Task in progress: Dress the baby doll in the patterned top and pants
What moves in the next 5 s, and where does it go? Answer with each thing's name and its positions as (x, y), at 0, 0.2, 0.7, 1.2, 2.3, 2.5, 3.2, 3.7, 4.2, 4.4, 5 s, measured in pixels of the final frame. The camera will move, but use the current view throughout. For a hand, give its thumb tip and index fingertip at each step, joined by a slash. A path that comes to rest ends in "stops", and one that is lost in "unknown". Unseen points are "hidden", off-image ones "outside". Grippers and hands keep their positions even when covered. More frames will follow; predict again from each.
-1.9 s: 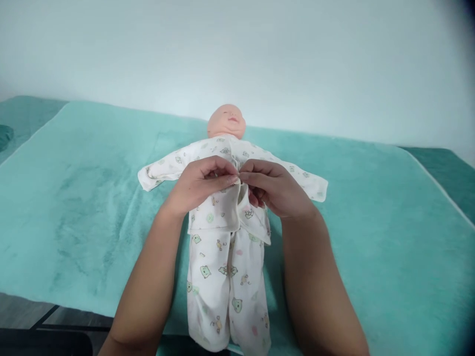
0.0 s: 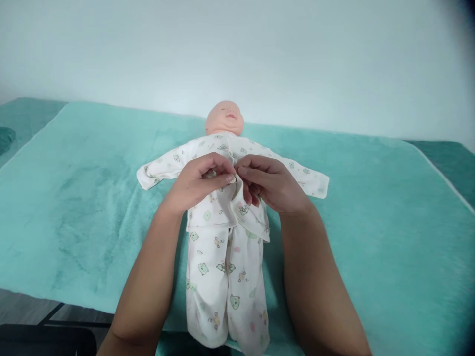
left hand: (234, 177)/(232, 175) (235, 176)/(233, 173) (228, 180)/(232, 174) (228, 180)/(228, 176) (204, 158)/(207, 160) (199, 156)/(202, 159) (201, 155)/(204, 158) (198, 152)/(201, 155) (191, 147)/(196, 151) (192, 149)/(196, 151) (202, 153)/(208, 149)
right hand: (235, 169)/(240, 180) (232, 181)/(236, 176) (227, 188)/(236, 178) (226, 191)/(236, 179) (245, 222)/(243, 216) (239, 217)/(229, 210) (261, 202)/(268, 216) (230, 230)/(214, 231) (229, 224)/(217, 230) (228, 227)/(220, 239) (214, 245)/(209, 249)

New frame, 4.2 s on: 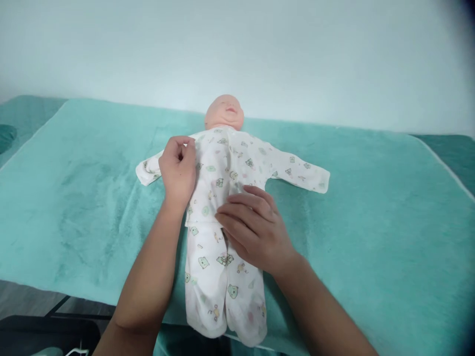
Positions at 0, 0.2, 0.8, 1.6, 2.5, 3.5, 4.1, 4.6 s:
left hand: (190, 142)/(194, 145) (191, 143)/(195, 145) (201, 148)/(207, 144) (177, 164)/(169, 148) (125, 176)/(129, 166) (134, 168)/(136, 165) (131, 166)/(132, 163) (133, 175)/(134, 167)
right hand: (227, 218)/(215, 223) (226, 221)/(219, 233) (212, 238)/(207, 242) (275, 166)/(280, 152) (315, 181)/(315, 173) (325, 180)/(326, 171) (317, 176)/(321, 161) (321, 181)/(324, 158)

